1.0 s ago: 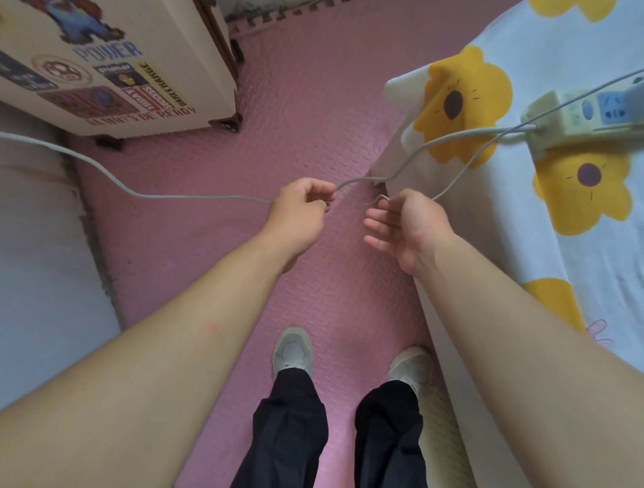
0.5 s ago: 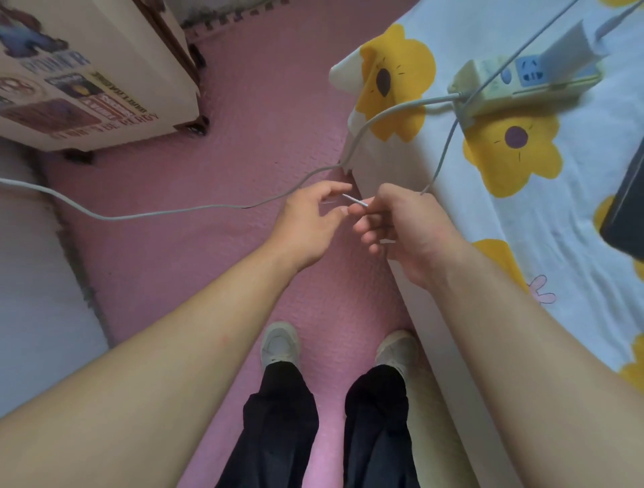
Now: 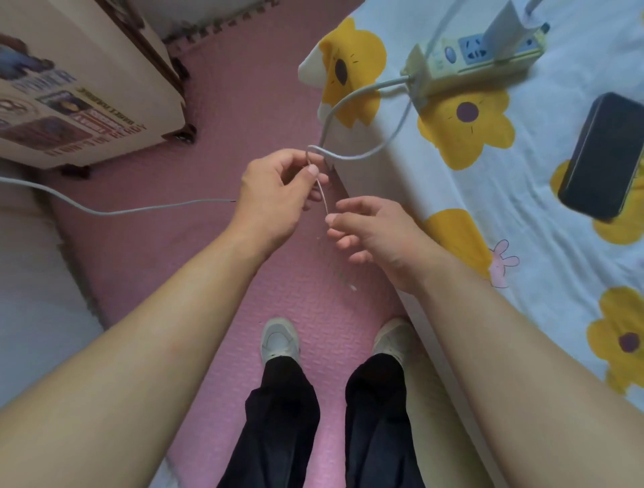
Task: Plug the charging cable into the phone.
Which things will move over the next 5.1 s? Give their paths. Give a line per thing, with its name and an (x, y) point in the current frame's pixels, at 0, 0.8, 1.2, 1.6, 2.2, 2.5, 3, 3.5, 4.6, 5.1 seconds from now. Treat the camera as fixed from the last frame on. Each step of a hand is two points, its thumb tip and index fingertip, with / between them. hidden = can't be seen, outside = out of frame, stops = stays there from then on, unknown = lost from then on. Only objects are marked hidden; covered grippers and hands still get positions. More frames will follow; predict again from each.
white charging cable with green protector: (354, 158) (407, 139) (415, 120) (347, 78) (413, 115) (434, 130) (490, 174) (534, 194) (485, 272) (467, 273)
left hand: (307, 169)/(320, 163) (309, 257)/(324, 238) (326, 248)/(336, 244) (340, 188)/(343, 187) (426, 234)/(438, 224) (479, 262)/(488, 243) (608, 206)/(601, 207) outside (568, 176)/(564, 175) (577, 176)/(564, 180)
right hand: (327, 217)/(335, 205) (341, 189)/(329, 200) (354, 172)/(340, 179) (371, 259)/(361, 247) (497, 202)/(474, 221) (570, 186)/(538, 201) outside/(643, 202) (640, 236)/(631, 243) (593, 228)/(590, 229) (577, 237)/(569, 233)

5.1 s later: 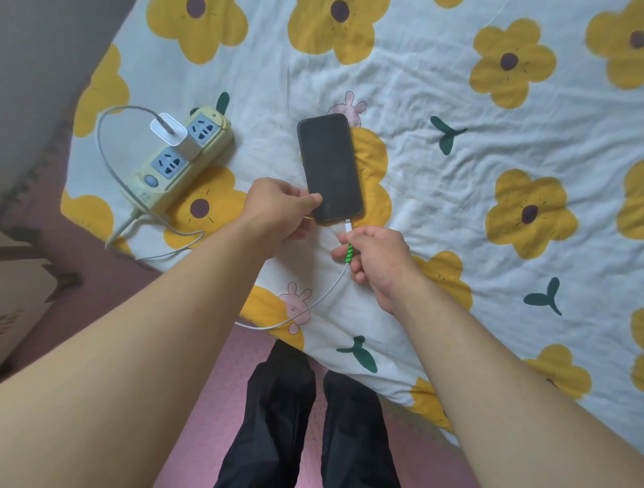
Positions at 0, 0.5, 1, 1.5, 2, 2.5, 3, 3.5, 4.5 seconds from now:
left hand: (318, 196)/(311, 205) (321, 191)/(320, 206) (323, 192)/(327, 204) (326, 192)/(329, 202) (324, 194)/(327, 205) (323, 195)/(325, 206) (323, 196)/(324, 206) (324, 198)/(321, 210) (327, 240)/(316, 241)
right hand: (349, 239)/(340, 240) (349, 236)/(341, 238) (354, 235)/(344, 235) (355, 229)/(346, 229) (350, 229)/(343, 230) (352, 228)/(343, 229) (351, 228)/(342, 233) (354, 224)/(346, 230) (368, 235)/(363, 243)

